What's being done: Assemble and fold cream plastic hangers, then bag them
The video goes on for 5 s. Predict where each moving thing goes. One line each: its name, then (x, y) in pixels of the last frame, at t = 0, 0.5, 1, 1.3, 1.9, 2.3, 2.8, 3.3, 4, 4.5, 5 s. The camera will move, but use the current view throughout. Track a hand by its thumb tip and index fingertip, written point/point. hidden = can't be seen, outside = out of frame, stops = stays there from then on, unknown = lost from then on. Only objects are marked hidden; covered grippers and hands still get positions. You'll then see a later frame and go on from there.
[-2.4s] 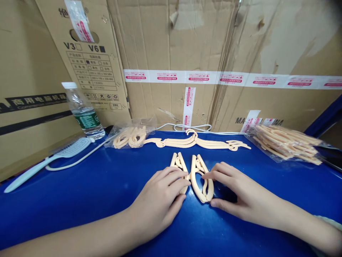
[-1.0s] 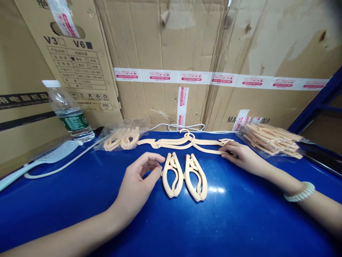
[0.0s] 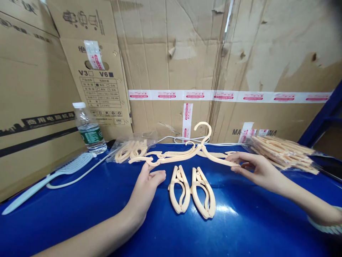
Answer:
cream folding plastic hanger: (200, 149) (202, 150) (196, 155) (194, 153) (194, 154) (194, 152) (203, 176) (200, 199) (202, 196) (203, 195) (217, 179)
left hand: (165, 171)/(159, 160) (162, 169)/(157, 161) (171, 172)/(171, 160) (171, 172)/(172, 165) (173, 173)/(172, 166) (174, 173)/(172, 166) (177, 174)/(172, 164) (186, 182)/(183, 177) (193, 201)/(197, 189) (195, 206)/(200, 188) (188, 202)/(197, 185)
right hand: (230, 166)/(226, 162) (233, 166)/(230, 166) (231, 171)/(227, 170) (231, 168)/(225, 165) (238, 162)/(227, 160) (230, 162)/(227, 151) (234, 159)/(228, 152) (221, 190)/(211, 184) (225, 215)/(203, 186) (229, 223)/(202, 183) (224, 182)/(210, 170)

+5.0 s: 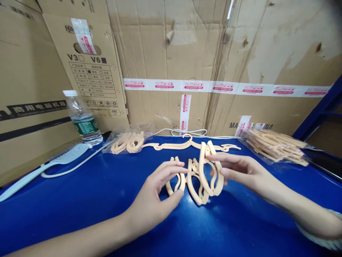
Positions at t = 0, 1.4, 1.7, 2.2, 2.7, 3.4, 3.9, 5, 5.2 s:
cream folding plastic hanger: (175, 178) (170, 169) (170, 169) (167, 171) stops
cream folding plastic hanger: (197, 183) (192, 173) stops
left hand: (183, 189)/(191, 173) (193, 235)/(200, 188) (195, 239)/(202, 192) (194, 230)/(199, 188) (195, 227)/(199, 188) (193, 228)/(199, 189) (191, 226)/(199, 188) (189, 216)/(199, 193) (188, 215)/(198, 194)
right hand: (217, 171)/(205, 160) (212, 193)/(203, 164) (213, 196)/(200, 167) (215, 199)/(200, 172) (214, 199)/(200, 174) (214, 195)/(200, 175) (213, 192)/(199, 174) (224, 158)/(218, 151) (223, 157)/(220, 155)

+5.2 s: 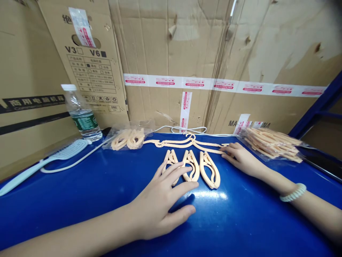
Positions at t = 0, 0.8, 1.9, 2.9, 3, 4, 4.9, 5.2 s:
cream folding plastic hanger: (192, 143) (210, 117) (185, 143) (190, 147) (189, 147) (199, 183) (195, 174) (195, 171)
left hand: (189, 207)/(199, 188) (163, 147)/(164, 143) (167, 153)/(161, 145) (166, 155)/(162, 151) (166, 154)/(162, 151) (185, 172)/(184, 168) (189, 181)/(191, 169) (190, 180)/(191, 165)
right hand: (222, 154)/(219, 152) (240, 143)/(238, 139) (222, 161)/(216, 157) (238, 154)/(221, 148) (237, 155)/(220, 148) (219, 159)/(222, 158) (212, 192)/(195, 170) (213, 191)/(196, 167)

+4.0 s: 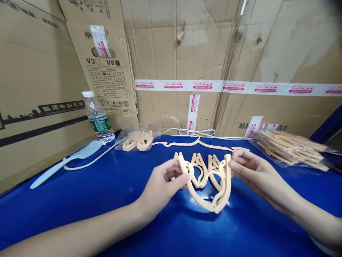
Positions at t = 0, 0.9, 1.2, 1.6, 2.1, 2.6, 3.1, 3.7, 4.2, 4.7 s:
cream folding plastic hanger: (178, 163) (178, 163) (178, 163) (178, 163) (178, 163) (181, 165) (176, 166) (171, 169) stops
cream folding plastic hanger: (199, 171) (199, 171) (199, 171) (199, 171) (199, 171) (199, 169) (192, 165) (189, 166) stops
cream folding plastic hanger: (217, 172) (217, 172) (217, 172) (217, 172) (217, 172) (217, 172) (211, 173) (209, 174) stops
cream folding plastic hanger: (208, 187) (205, 179) (207, 176) (214, 185) (242, 165) (240, 172) (230, 170) (225, 169) stops
cream folding plastic hanger: (198, 141) (198, 141) (198, 141) (198, 141) (198, 141) (198, 141) (198, 141) (198, 141) (204, 144) (208, 135)
left hand: (194, 175)/(192, 171) (198, 184)/(200, 173) (199, 183)/(200, 168) (201, 194)/(209, 179) (193, 209)/(210, 184) (203, 233)/(216, 195) (206, 228)/(207, 187) (202, 217)/(212, 191) (201, 212)/(210, 190) (185, 171)/(190, 163)
right hand: (230, 163)/(233, 162) (222, 198)/(204, 173) (223, 196)/(205, 171) (226, 197)/(208, 187) (233, 161)/(233, 165) (246, 198)/(230, 171) (234, 195)/(222, 170) (234, 155)/(228, 146) (232, 156)/(228, 154) (236, 152)/(238, 152)

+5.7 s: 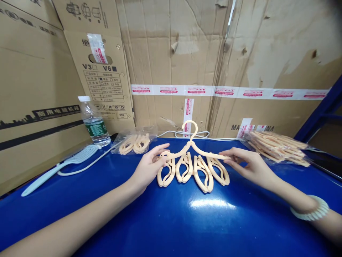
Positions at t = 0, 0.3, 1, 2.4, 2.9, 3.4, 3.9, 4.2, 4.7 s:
cream folding plastic hanger: (191, 143) (191, 144) (193, 149) (198, 186) (197, 180) (198, 179) (201, 180) (228, 158) (237, 168)
left hand: (170, 156)/(170, 145) (170, 155)/(169, 149) (171, 157)/(168, 151) (186, 171)/(182, 158) (190, 177)/(187, 176) (191, 180)/(192, 175) (190, 188)/(196, 178) (191, 198)/(201, 178) (187, 206)/(204, 188)
right hand: (225, 160)/(219, 156) (227, 158)/(220, 153) (236, 156)/(222, 149) (215, 188)/(203, 184) (218, 197)/(199, 177) (218, 199)/(201, 181) (220, 197)/(200, 179) (232, 156)/(220, 150) (234, 175)/(223, 159)

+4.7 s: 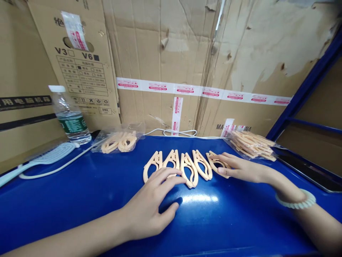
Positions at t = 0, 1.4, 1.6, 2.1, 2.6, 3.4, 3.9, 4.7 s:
cream folding plastic hanger: (153, 166) (156, 145) (155, 143) (155, 146) stops
cream folding plastic hanger: (171, 162) (169, 143) stops
cream folding plastic hanger: (189, 170) (180, 145) (180, 144) (181, 147) stops
cream folding plastic hanger: (203, 165) (192, 144) stops
cream folding plastic hanger: (219, 164) (207, 147) stops
clear plastic bag: (120, 138) (120, 138) (120, 138) (120, 137) (139, 131) (182, 182) (191, 188) (181, 183)
left hand: (172, 202)/(189, 184) (182, 166)/(178, 149) (179, 163)/(178, 143) (132, 140)/(135, 129) (131, 135)/(133, 138) (159, 157)/(158, 153) (165, 168)/(165, 160) (156, 149)/(156, 147)
right hand: (216, 171)/(208, 156) (175, 160)/(179, 146) (176, 160)/(181, 141) (195, 157)/(189, 142) (209, 141)/(210, 129) (195, 151)/(193, 152) (190, 156)/(184, 152) (189, 153)/(193, 157)

